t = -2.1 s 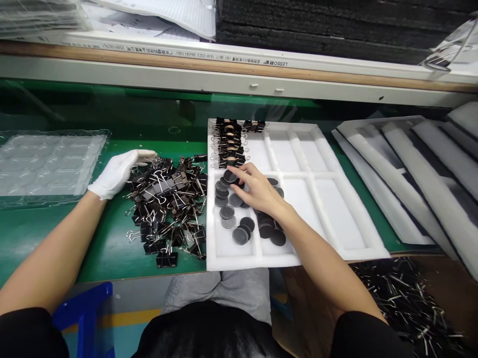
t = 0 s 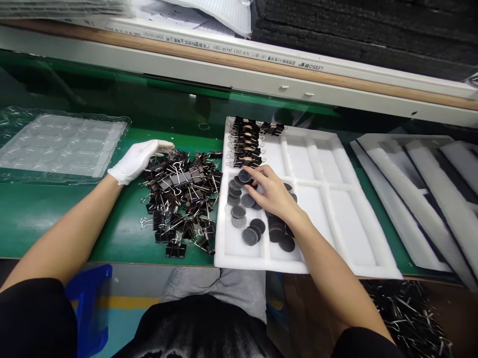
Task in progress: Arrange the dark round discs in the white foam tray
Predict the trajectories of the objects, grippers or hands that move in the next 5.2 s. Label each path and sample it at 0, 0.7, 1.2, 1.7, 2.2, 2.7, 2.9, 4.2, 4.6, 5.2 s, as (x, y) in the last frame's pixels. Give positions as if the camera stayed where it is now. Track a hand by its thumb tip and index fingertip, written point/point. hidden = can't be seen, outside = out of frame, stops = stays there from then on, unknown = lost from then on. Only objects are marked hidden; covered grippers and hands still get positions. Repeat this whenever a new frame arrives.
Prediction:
left hand: (164, 141)/(175, 149) (154, 135)/(167, 144) (162, 131)/(175, 137) (168, 143)/(180, 147) (172, 127)/(186, 141) (216, 155)/(217, 146) (220, 167)/(219, 159) (159, 131)/(166, 142) (162, 134)/(147, 140) (167, 141)/(146, 149)
right hand: (248, 185)/(242, 168) (247, 185)/(243, 168) (283, 145)/(284, 161) (292, 157)/(292, 166) (292, 160)/(289, 164) (292, 160)/(289, 164) (293, 160)/(289, 164) (292, 159)/(288, 163) (293, 159)/(288, 163) (311, 100)/(300, 117)

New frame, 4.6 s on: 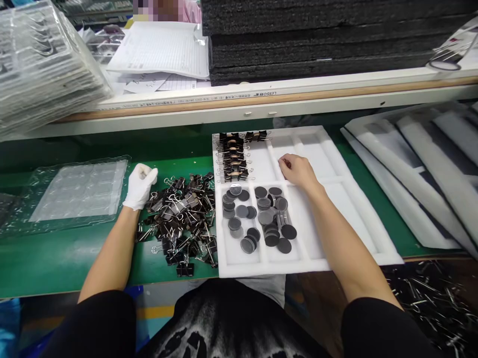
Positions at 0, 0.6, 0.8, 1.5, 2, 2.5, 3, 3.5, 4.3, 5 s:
left hand: (158, 170)/(147, 176) (164, 173)/(147, 184) (164, 173)/(148, 184) (165, 173)/(153, 184) (168, 172)/(155, 184) (168, 173)/(156, 186) stops
right hand: (281, 162)/(279, 165) (276, 118)/(274, 129) (268, 97)/(264, 124) (279, 144)/(277, 147) (283, 155)/(280, 150) (286, 157)/(283, 154) (287, 159)/(288, 154) (285, 158)/(286, 155) (291, 155)/(293, 149) (288, 163)/(293, 154)

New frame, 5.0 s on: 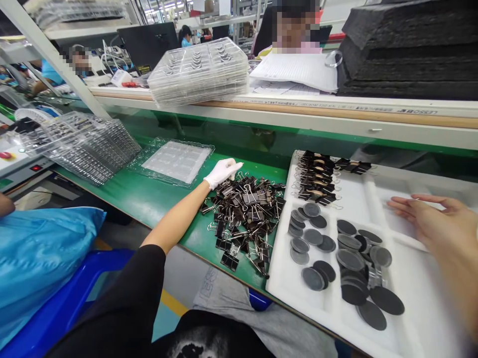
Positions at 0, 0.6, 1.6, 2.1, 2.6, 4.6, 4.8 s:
left hand: (247, 162)/(232, 172) (247, 162)/(234, 173) (245, 161)/(235, 172) (234, 167)/(240, 172) (219, 173)/(215, 172) unknown

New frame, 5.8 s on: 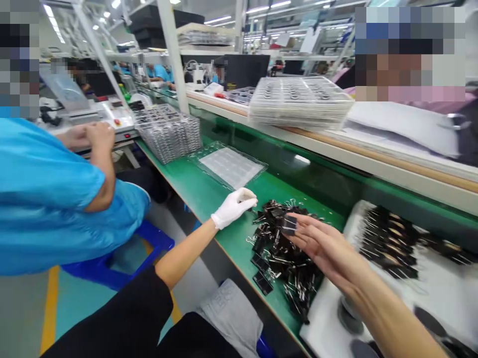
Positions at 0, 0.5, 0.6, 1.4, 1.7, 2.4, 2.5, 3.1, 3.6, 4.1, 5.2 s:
black binder clip: (290, 225) (293, 230) (275, 220) (210, 184) hidden hidden hidden hidden hidden hidden hidden
black binder clip: hidden hidden hidden (320, 236) (318, 227) (318, 229) (315, 227) (300, 229) (285, 227) (293, 227) (207, 172)
left hand: (261, 199)/(256, 199) (297, 215)/(297, 206) (302, 225)/(297, 218) (203, 179)/(213, 192) unknown
right hand: (293, 229)/(287, 216) (279, 231)/(287, 235) (284, 236)/(286, 243) (322, 226)/(311, 211) (326, 224)/(322, 210) (323, 224)/(315, 213) (320, 226)/(313, 214) (307, 223)/(300, 216) (293, 227)/(289, 215) (287, 234)/(289, 225) (295, 228)/(294, 216)

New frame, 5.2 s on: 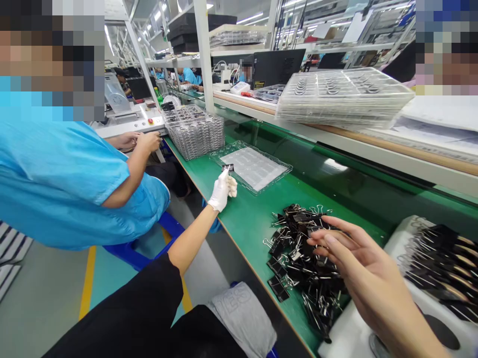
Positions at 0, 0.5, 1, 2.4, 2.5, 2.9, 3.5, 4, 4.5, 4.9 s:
dark round disc: hidden hidden hidden (411, 329) (413, 328) (412, 333) (421, 329) (425, 332) stops
left hand: (227, 164)/(234, 180) (213, 166)/(220, 176) unknown
right hand: (322, 232)/(320, 220) (335, 229)/(330, 219) (330, 227)/(320, 221) (425, 336)/(415, 326) (425, 336)/(415, 324) (423, 343)/(411, 316) (441, 339)/(422, 322) outside outside outside

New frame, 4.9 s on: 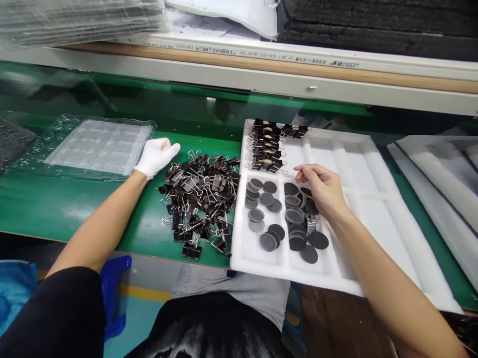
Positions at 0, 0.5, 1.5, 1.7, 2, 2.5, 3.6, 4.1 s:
right hand: (300, 165)/(295, 171) (297, 170)/(292, 171) (314, 166)/(313, 165) (317, 163)/(316, 161) (329, 161)/(323, 158) (360, 97)/(367, 115) (379, 112)/(373, 110) (390, 111)/(379, 113)

